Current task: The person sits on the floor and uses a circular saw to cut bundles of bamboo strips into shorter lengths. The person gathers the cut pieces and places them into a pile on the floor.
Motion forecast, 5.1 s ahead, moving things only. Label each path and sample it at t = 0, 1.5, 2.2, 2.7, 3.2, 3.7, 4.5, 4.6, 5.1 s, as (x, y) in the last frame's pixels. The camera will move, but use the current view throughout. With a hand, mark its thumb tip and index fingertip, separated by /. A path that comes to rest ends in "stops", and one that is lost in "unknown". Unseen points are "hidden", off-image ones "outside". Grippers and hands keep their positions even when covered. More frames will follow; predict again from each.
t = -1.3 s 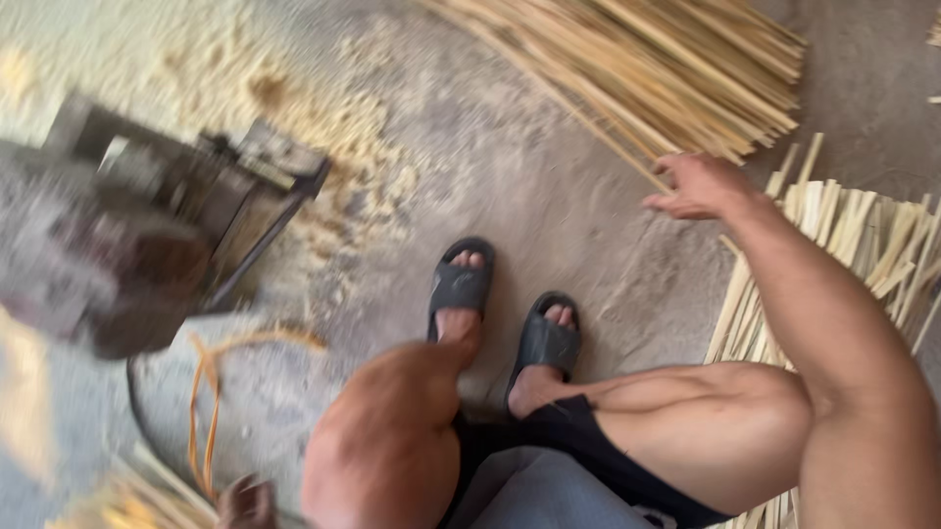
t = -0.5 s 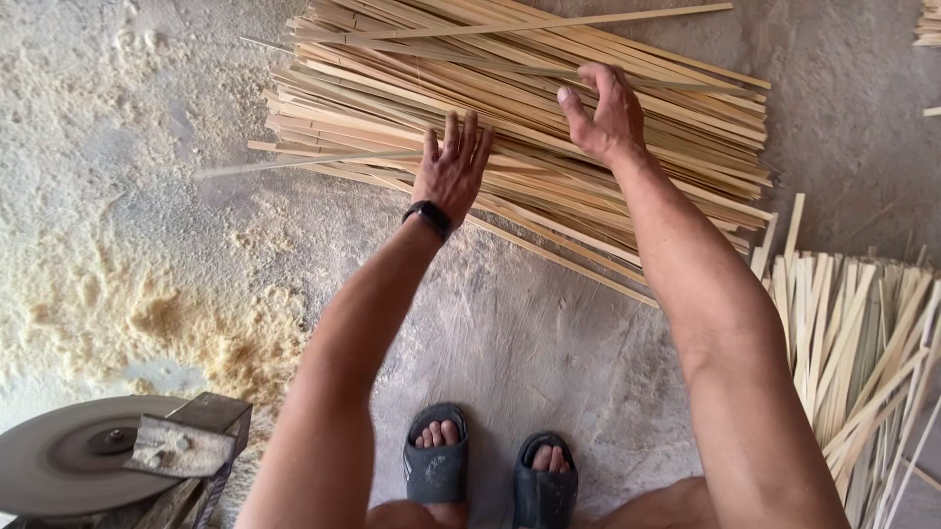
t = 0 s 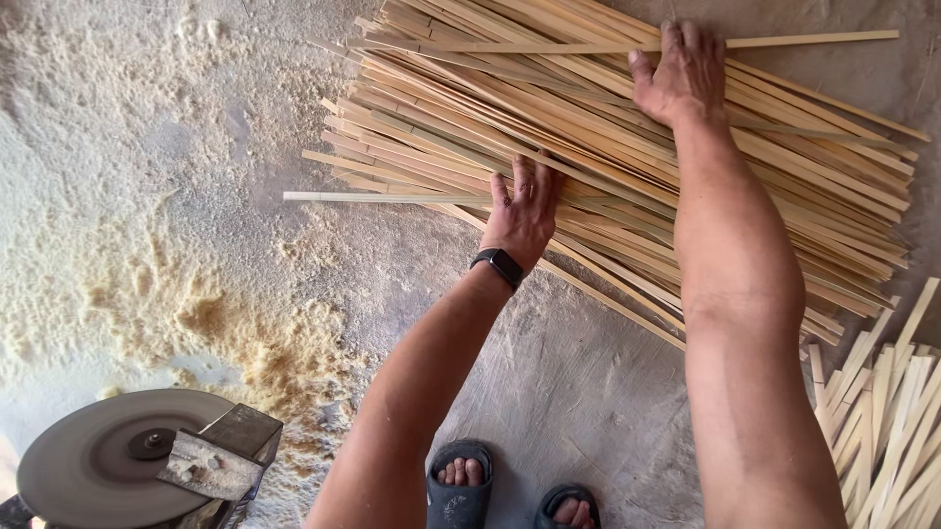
bundle of bamboo strips: (647, 96) (621, 159) (620, 158) (655, 164) (543, 244) (489, 359) (408, 405) (410, 412) (394, 425)
left hand: (539, 212)/(556, 168) (520, 234)/(541, 190) (528, 263)/(518, 244) (541, 263)/(524, 237) (568, 261)/(572, 229) (475, 349)/(476, 320) (412, 400)/(415, 362) (416, 406)/(419, 364) (402, 430)/(406, 384)
right hand: (631, 52)/(669, 16) (594, 207)/(632, 125) (605, 189)/(640, 125) (651, 181)/(681, 145) (593, 303)/(619, 248) (548, 391)/(537, 348) (583, 351)/(663, 330) (567, 352)/(612, 327) (506, 389)/(534, 371)

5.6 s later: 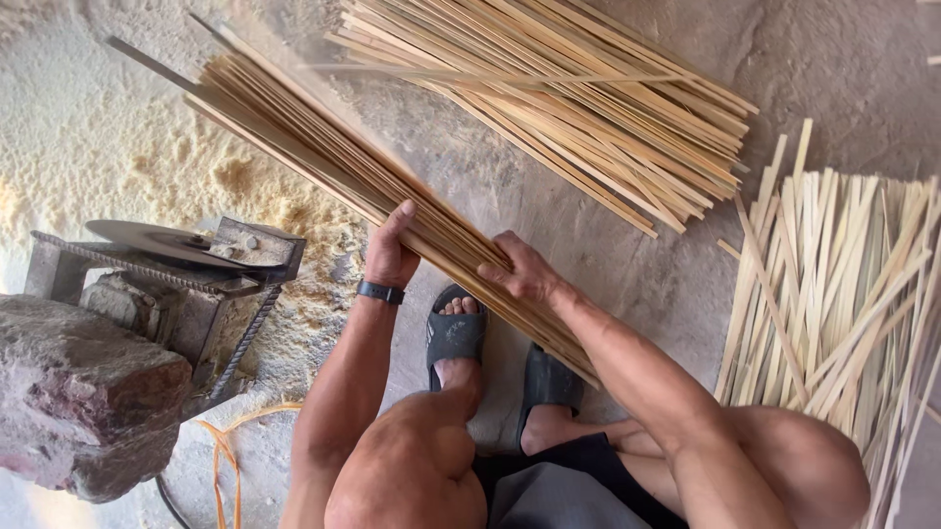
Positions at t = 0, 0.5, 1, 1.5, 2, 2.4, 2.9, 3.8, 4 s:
bundle of bamboo strips: (404, 220) (383, 234) (399, 235) (386, 236) (389, 234) (386, 237) (401, 239) (387, 238) (333, 235)
small bunch of bamboo strips: hidden hidden hidden hidden hidden hidden (434, 181) (474, 153) hidden
left hand: (407, 207)/(406, 185) (403, 238)/(397, 202) (399, 237)/(403, 204) (391, 234)/(393, 204) (395, 233)/(397, 205) (385, 226)/(395, 201) (397, 218)/(408, 210) (380, 217)/(377, 198) (325, 230)/(333, 190)
right hand: (481, 270)/(491, 247) (478, 317)/(491, 262) (513, 140)/(507, 101) (469, 241)/(482, 216) (492, 160)/(506, 129) (442, 284)/(451, 249) (469, 233)/(476, 231) (445, 256)/(450, 185) (450, 303)/(443, 246)

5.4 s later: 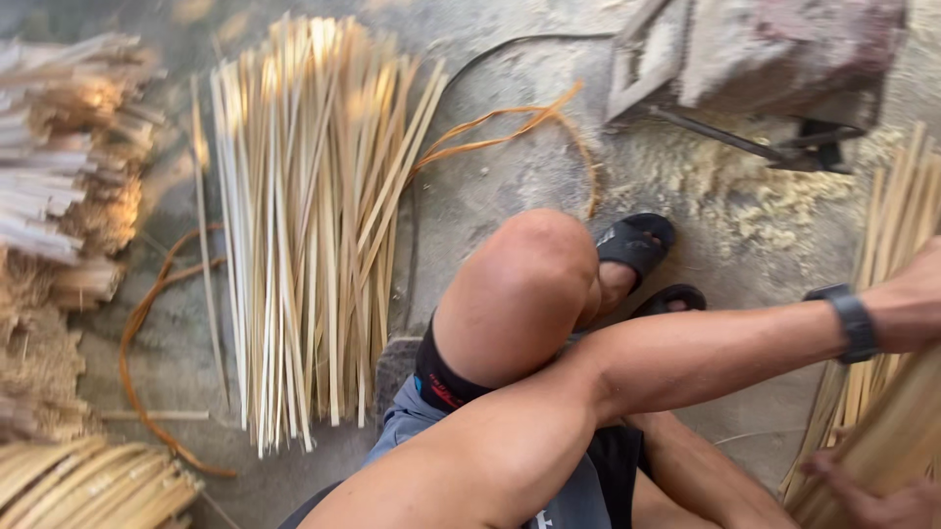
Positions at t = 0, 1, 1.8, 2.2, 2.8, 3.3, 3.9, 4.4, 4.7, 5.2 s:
bundle of bamboo strips: (890, 426) (689, 264) (721, 298) (734, 295) (727, 266) (723, 293) (717, 274) (725, 288) (735, 289) (734, 303)
pale bamboo strip: hidden hidden (786, 339) (832, 335) (817, 270) (837, 338) (745, 300) (812, 311) (843, 263) (860, 305)
left hand: outside (714, 200)/(711, 201) (733, 209)/(731, 208) (750, 195)/(752, 199) (744, 185)/(739, 188) (714, 193)/(716, 184) stops
right hand: (824, 463)/(822, 451) (665, 267)/(694, 250) (756, 273)/(755, 270) (802, 259)/(804, 254) (782, 186)/(786, 176) (800, 270)/(797, 262) (703, 243)/(706, 252) (764, 234)/(765, 241) (798, 164)/(796, 171) (836, 244)/(832, 248)

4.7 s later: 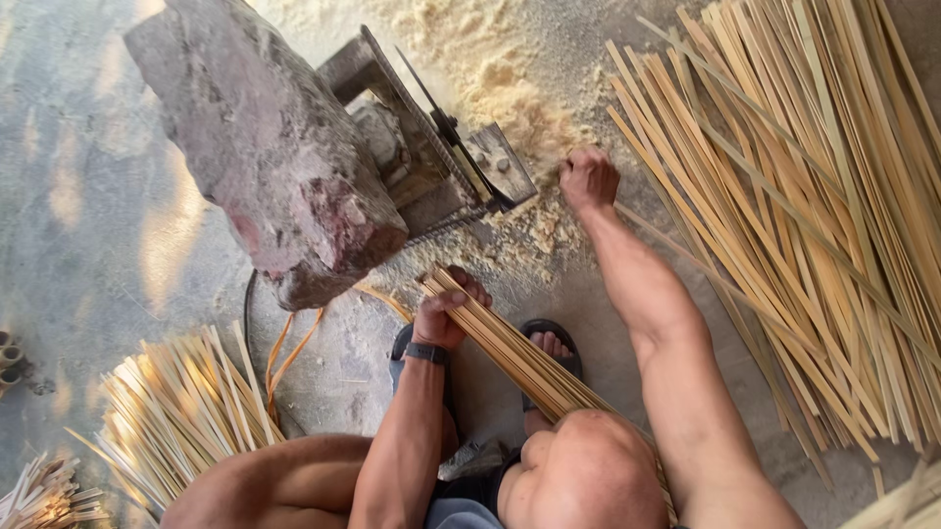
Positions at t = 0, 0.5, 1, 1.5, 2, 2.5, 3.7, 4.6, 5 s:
bundle of bamboo strips: (537, 370) (543, 385) (538, 380) (542, 378) (535, 376) (544, 365) (542, 353) (541, 333) (551, 335)
pale bamboo strip: (654, 232) (684, 273) (656, 320) (654, 217) (674, 285) (649, 352) (649, 343) stops
thin bamboo strip: hidden hidden hidden hidden hidden hidden (619, 332) (602, 333) (665, 359)
left hand: (461, 297)/(463, 281) (462, 301)/(465, 284) (458, 307)/(459, 290) (462, 303)/(464, 286) (463, 303)/(465, 286) (487, 277)/(491, 271) (487, 275)/(490, 245) (506, 246)/(505, 239) (515, 249)/(521, 243)
right hand: (565, 162)/(569, 168) (634, 222)/(635, 226) (594, 281)/(599, 283) (607, 159)/(607, 169) (634, 222)/(632, 234) (619, 309)/(626, 302) (573, 288)/(576, 279) (532, 252)/(532, 237) (551, 285)/(550, 276)

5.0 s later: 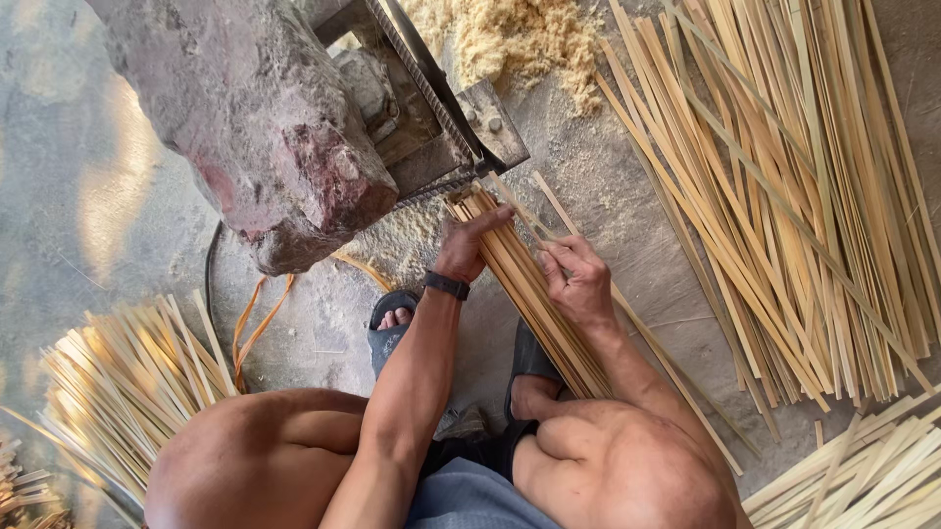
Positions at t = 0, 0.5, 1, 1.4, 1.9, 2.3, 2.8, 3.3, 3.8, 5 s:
left hand: (502, 214)/(507, 209) (495, 215)/(494, 208) (500, 215)/(500, 205) (495, 217)/(488, 200) (495, 218)/(493, 206) (495, 222)/(493, 208) (494, 216)/(495, 206) (501, 217)/(499, 207) (495, 219)/(485, 199) (495, 219)/(489, 200)
right hand: (540, 251)/(539, 242) (517, 208)/(516, 196) (539, 258)/(546, 240) (524, 221)/(525, 205) (542, 227)/(543, 215) (546, 249)/(548, 225) (505, 193)/(504, 181) (541, 258)/(542, 237) (524, 219)/(525, 209) (505, 194)/(506, 193)

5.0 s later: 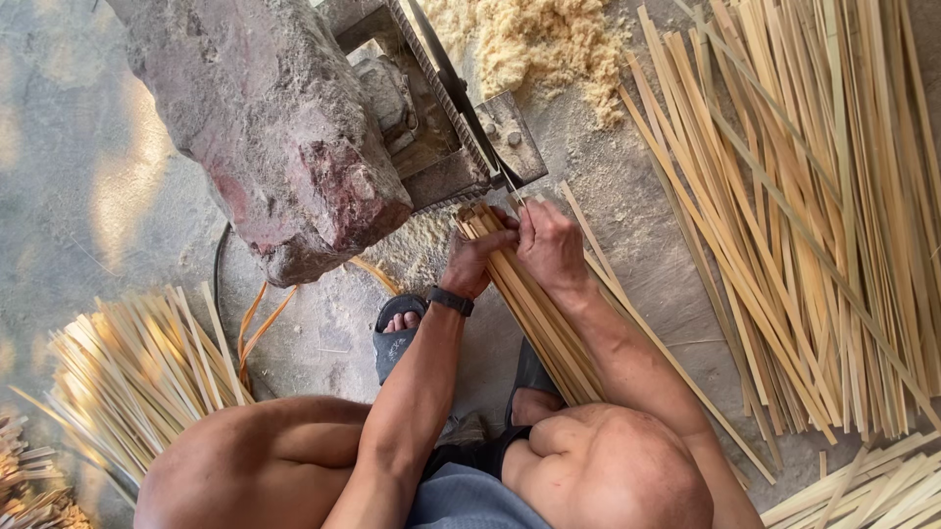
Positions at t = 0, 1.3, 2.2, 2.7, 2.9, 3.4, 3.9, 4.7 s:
left hand: (510, 233)/(505, 214) (512, 246)/(518, 223) stops
right hand: (522, 208)/(523, 207) (550, 244)/(549, 225) (554, 278)/(553, 267) (543, 234)/(542, 215) (522, 210)/(525, 196) (558, 282)/(562, 258) (533, 226)/(532, 217) (539, 227)/(539, 211)

